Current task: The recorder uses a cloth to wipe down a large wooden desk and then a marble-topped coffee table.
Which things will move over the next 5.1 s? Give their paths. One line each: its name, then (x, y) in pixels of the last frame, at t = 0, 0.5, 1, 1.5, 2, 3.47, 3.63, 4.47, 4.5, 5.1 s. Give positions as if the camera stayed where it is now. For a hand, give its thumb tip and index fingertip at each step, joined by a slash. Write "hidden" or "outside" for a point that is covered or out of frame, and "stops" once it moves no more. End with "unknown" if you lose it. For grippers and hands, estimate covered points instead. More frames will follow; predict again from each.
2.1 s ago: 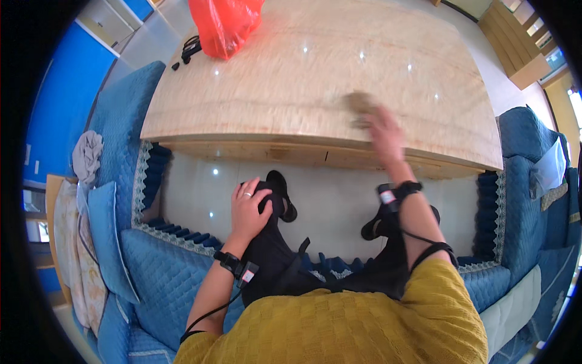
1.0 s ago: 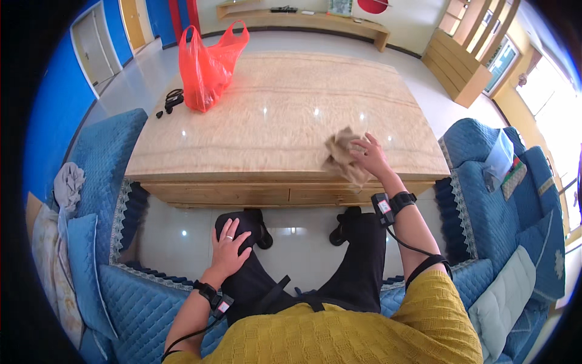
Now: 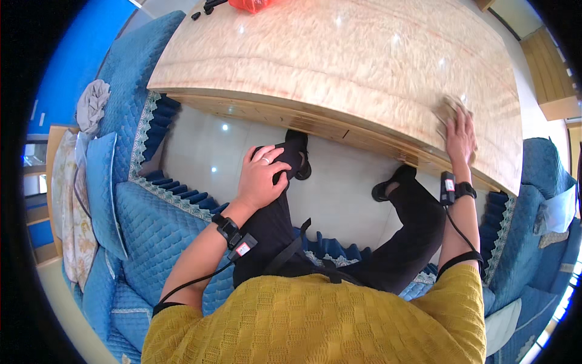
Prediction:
beige cleaning cloth: (454, 121) (383, 93) (400, 102) (445, 114) (338, 94) (410, 111) (370, 84) (383, 165) (386, 165) hidden
left hand: (283, 175)/(286, 170) (291, 170)/(293, 169) (292, 174)/(293, 171) (285, 166)/(286, 164) (282, 173)/(284, 170) (290, 166)/(291, 166) (288, 163)/(290, 163) (306, 147)/(310, 145) (306, 146)/(310, 143) unknown
right hand: (449, 120)/(459, 107) (381, 101)/(382, 82) (393, 111)/(396, 91) (438, 117)/(446, 102) (325, 103)/(322, 83) (389, 109)/(406, 96) (356, 100)/(365, 81) (398, 167)/(399, 155) (402, 172)/(402, 160) (383, 196)/(381, 191)

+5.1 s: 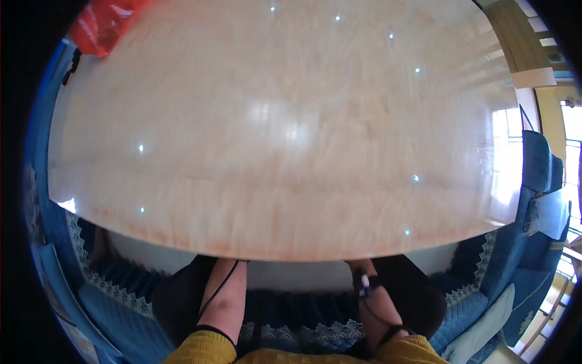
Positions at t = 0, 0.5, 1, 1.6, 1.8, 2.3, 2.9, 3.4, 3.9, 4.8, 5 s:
beige cleaning cloth: hidden hidden hidden hidden hidden hidden (423, 248) (391, 283) (374, 165) (276, 150) (294, 149)
right hand: (352, 237)/(348, 227) (370, 209)/(367, 201) (369, 215)/(365, 208) (368, 222)/(362, 216) (367, 224)/(361, 218) (361, 232)/(353, 224) (451, 259)/(435, 236) (419, 284)/(403, 262) (346, 183)/(362, 144) (246, 183)/(250, 153) (269, 182)/(266, 152)

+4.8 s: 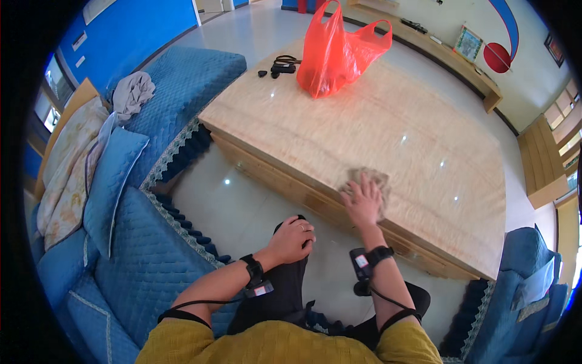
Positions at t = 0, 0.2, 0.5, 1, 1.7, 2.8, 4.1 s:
beige cleaning cloth: (366, 187) (374, 189) (439, 228) (358, 185) (432, 191) (417, 154) (418, 153)
red plastic bag: (336, 56) (336, 56) (336, 56) (336, 56) (336, 56) (343, 44) (347, 58)
left hand: (310, 244)/(311, 242) (308, 242)/(309, 241) (311, 246)/(313, 244) (306, 240)/(308, 238) (294, 258)/(298, 257) (337, 79)/(340, 65) (344, 94)/(340, 89)
right hand: (347, 196)/(353, 185) (357, 200)/(360, 187) (428, 228)/(435, 218) (341, 190)/(345, 177) (422, 190)/(429, 181) (404, 159)/(413, 148) (407, 156)/(416, 145)

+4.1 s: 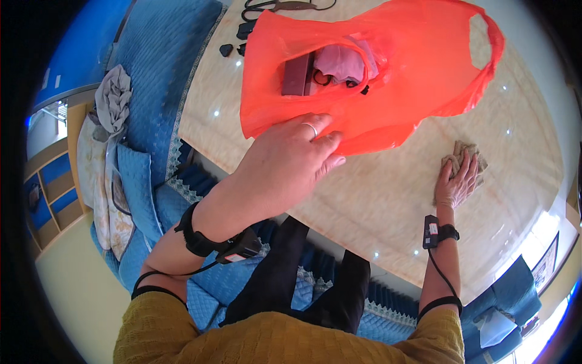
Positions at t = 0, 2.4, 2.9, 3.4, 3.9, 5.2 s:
beige cleaning cloth: (465, 166) hidden hidden hidden hidden (434, 162)
red plastic bag: (355, 77) (352, 68) (357, 54) (335, 53) (337, 56) (329, 56)
left hand: (339, 165)/(340, 134) (336, 151)/(354, 132) (322, 76)/(334, 63) (342, 48)/(349, 52) (322, 56)/(320, 45) (271, 117)/(260, 96)

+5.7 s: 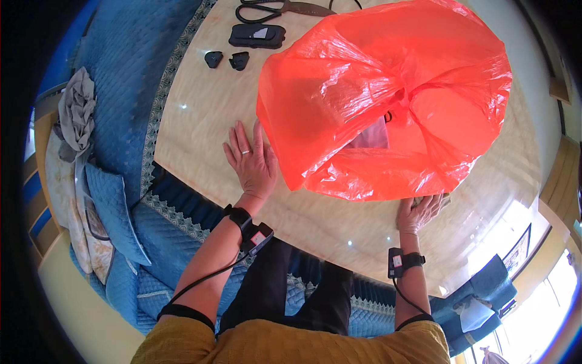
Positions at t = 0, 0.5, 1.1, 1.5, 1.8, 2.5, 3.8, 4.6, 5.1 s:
beige cleaning cloth: (438, 200) (432, 182) (391, 234) (397, 258) (413, 240) (300, 167) (370, 206) (359, 219) (352, 204)
left hand: (270, 149)/(258, 123) (268, 129)/(255, 105) (249, 225)/(247, 215) (249, 281)/(245, 265) (243, 276)/(242, 269) (241, 287)/(235, 272) (274, 243)/(276, 241) (280, 235)/(282, 231) (288, 229)/(292, 222)
right hand: (409, 191)/(434, 182) (414, 178)/(435, 167) (383, 234)/(395, 227) (406, 259)/(419, 246) (424, 237)/(437, 226) (282, 180)/(284, 164) (342, 215)/(352, 201) (372, 231)/(384, 216) (386, 245)/(397, 236)

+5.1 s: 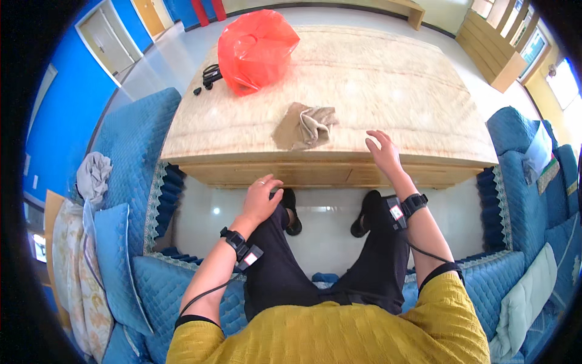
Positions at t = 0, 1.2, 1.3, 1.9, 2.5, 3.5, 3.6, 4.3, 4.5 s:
beige cleaning cloth: (306, 126) (344, 89) (329, 92) (447, 147) (421, 139) (435, 143) (384, 131) (452, 138) (381, 116)
left hand: (279, 191)/(279, 183) (246, 137)/(240, 122) (246, 137)/(240, 122) (249, 133)/(242, 118) (249, 133)/(241, 119) (249, 133)/(242, 119) (243, 134)/(238, 120) (251, 132)/(243, 117) (250, 131)/(242, 117)
right hand: (364, 140)/(366, 131) (330, 101)/(330, 92) (314, 105)/(313, 94) (438, 151)/(443, 141) (412, 151)/(415, 137) (422, 144)/(426, 135) (372, 140)/(373, 129) (439, 135)/(446, 130) (370, 129)/(370, 118)

